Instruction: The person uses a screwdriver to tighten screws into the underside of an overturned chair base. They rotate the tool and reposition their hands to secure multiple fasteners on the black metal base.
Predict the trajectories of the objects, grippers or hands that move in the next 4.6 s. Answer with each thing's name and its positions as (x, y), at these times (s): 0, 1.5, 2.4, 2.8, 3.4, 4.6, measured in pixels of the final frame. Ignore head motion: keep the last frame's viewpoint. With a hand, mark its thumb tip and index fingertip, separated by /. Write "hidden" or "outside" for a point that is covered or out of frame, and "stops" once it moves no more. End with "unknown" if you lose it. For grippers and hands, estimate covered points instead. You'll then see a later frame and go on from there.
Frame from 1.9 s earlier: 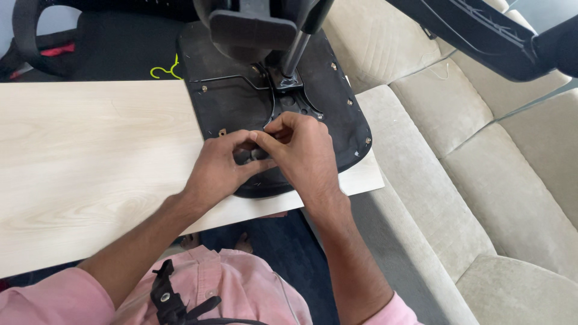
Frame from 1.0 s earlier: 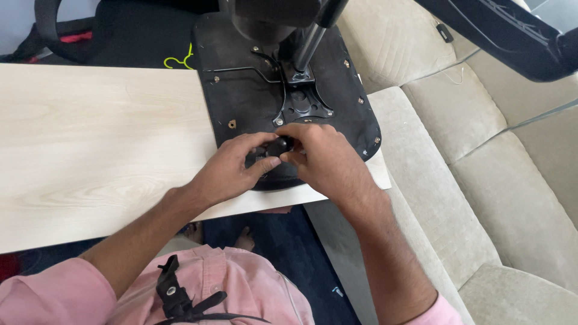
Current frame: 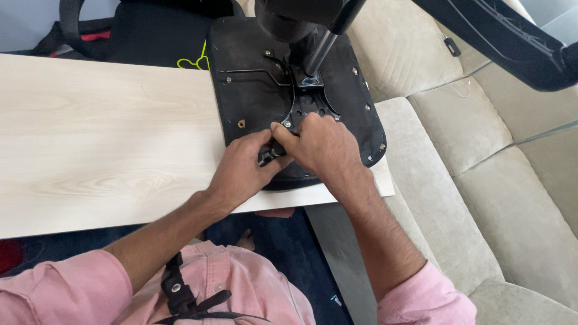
black-handled screwdriver: (277, 149) (283, 143) (288, 155) (292, 151) (283, 152) (280, 148)
left hand: (289, 161)/(281, 145) (291, 159)/(287, 150) (285, 164)/(287, 155) (295, 167)/(294, 149) (294, 163)/(289, 147) (288, 164)/(279, 157)
right hand: (274, 126)/(303, 147) (286, 150)/(302, 146) (280, 137)/(298, 123) (302, 159)/(304, 150) (296, 145)/(312, 146) (280, 152)/(295, 151)

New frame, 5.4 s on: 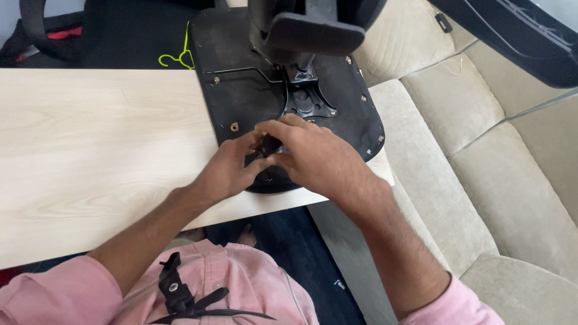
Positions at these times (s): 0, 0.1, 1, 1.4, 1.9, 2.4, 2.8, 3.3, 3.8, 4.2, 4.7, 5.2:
black-handled screwdriver: (268, 145) (267, 145) (277, 138) (270, 138) (268, 136) (267, 139) (246, 149) (247, 148) (255, 141) (274, 140) (346, 142) (356, 143)
left hand: (277, 162)/(270, 144) (277, 167)/(273, 151) (272, 167)/(267, 148) (267, 164)/(265, 147) (263, 162)/(267, 140) (263, 159)/(258, 144) (260, 159)/(244, 144) (250, 158)/(240, 137) (260, 167)/(257, 142) (271, 160)/(265, 143) (322, 176)/(319, 164) (329, 177)/(322, 173)
right hand: (257, 154)/(251, 122) (266, 153)/(263, 132) (266, 143)/(282, 134) (256, 139)/(280, 143) (265, 141)/(272, 120) (264, 129)/(271, 112) (250, 138)/(252, 126) (245, 142)/(245, 125) (253, 141)/(259, 128) (271, 143)/(272, 121) (358, 142)/(365, 122) (375, 145)/(381, 126)

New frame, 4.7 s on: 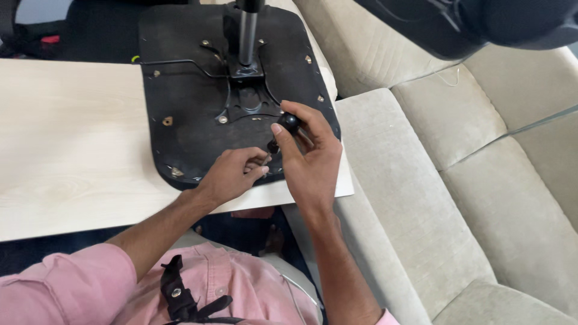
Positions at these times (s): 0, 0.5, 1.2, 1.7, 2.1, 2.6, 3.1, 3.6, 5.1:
black-handled screwdriver: (282, 132) (299, 135) (286, 135) (284, 132) (283, 132) (276, 137) (283, 137) (281, 141) (279, 141)
left hand: (267, 171)/(268, 158) (279, 173)/(274, 169) (271, 172)/(263, 164) (273, 175)/(261, 172) (275, 174)/(261, 175) (274, 167)/(259, 168) (275, 169)/(266, 166) (272, 169)/(265, 166) (272, 171)/(261, 173)
right hand: (277, 127)/(283, 104) (302, 132)/(308, 112) (297, 127)/(298, 104) (292, 125)/(295, 106) (293, 130)/(295, 102) (280, 135)/(283, 117) (284, 131)/(286, 113) (278, 139)/(282, 120) (282, 138)/(280, 115)

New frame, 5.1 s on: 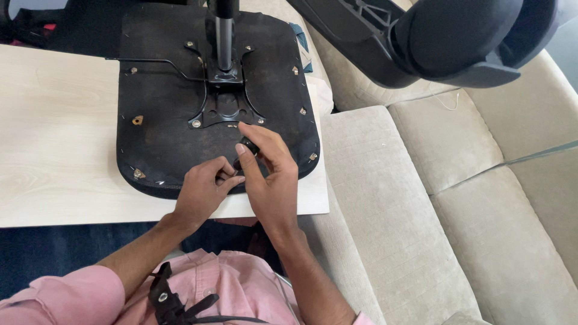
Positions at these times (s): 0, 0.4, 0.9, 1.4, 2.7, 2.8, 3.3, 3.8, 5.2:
black-handled screwdriver: (246, 151) (243, 152) (236, 154) (239, 156) (232, 151) (229, 152) (235, 155) (244, 151) (245, 151)
left hand: (241, 181)/(230, 182) (241, 181)/(232, 180) (235, 176)/(236, 173) (247, 179)/(242, 159) (235, 168)/(232, 150) (233, 171)/(230, 151) (243, 173)/(240, 150) (248, 172)/(241, 150) (249, 170)/(242, 144)
right hand: (240, 149)/(241, 126) (237, 151)/(235, 131) (227, 156)/(221, 139) (224, 154)/(225, 132) (214, 162)/(225, 135) (208, 156)/(208, 125) (216, 158)/(220, 137) (229, 151)/(232, 137) (230, 156)/(242, 137)

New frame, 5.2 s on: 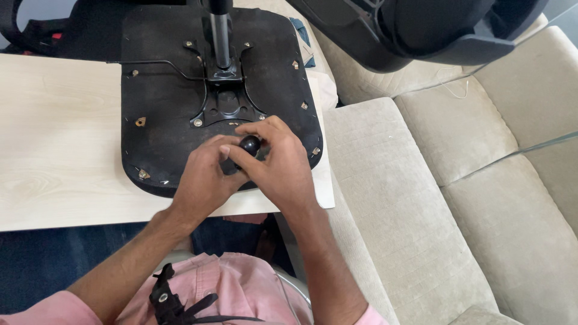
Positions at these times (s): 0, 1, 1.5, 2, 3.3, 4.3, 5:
black-handled screwdriver: (247, 148) (243, 144) (250, 145) (241, 137) (245, 147) (240, 146) (239, 147)
left hand: (252, 167)/(244, 141) (247, 164)/(244, 142) (248, 164)/(248, 149) (247, 156)/(247, 142) (245, 165)/(241, 145) stops
right hand: (233, 153)/(244, 134) (228, 147)/(228, 124) (230, 148)/(239, 125) (227, 143)/(227, 116) (225, 154)/(232, 129) (227, 155)/(240, 132) (227, 158)/(242, 137)

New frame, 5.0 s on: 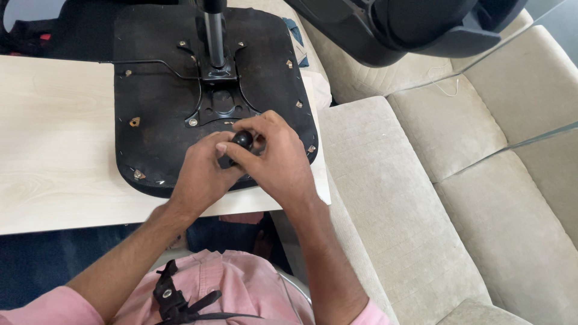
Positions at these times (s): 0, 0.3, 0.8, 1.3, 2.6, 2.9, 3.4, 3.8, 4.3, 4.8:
black-handled screwdriver: (240, 144) (244, 144) (250, 143) (246, 145) (250, 142) (250, 144) (247, 144) (245, 146) (252, 149) (240, 144)
right hand: (228, 154)/(243, 134) (229, 144)/(238, 128) (230, 147)/(237, 125) (231, 142)/(228, 121) (234, 146)/(236, 124) (237, 147)/(250, 129) (231, 140)/(225, 122) (235, 148)/(233, 133) (234, 153)/(244, 133) (232, 141)/(230, 122)

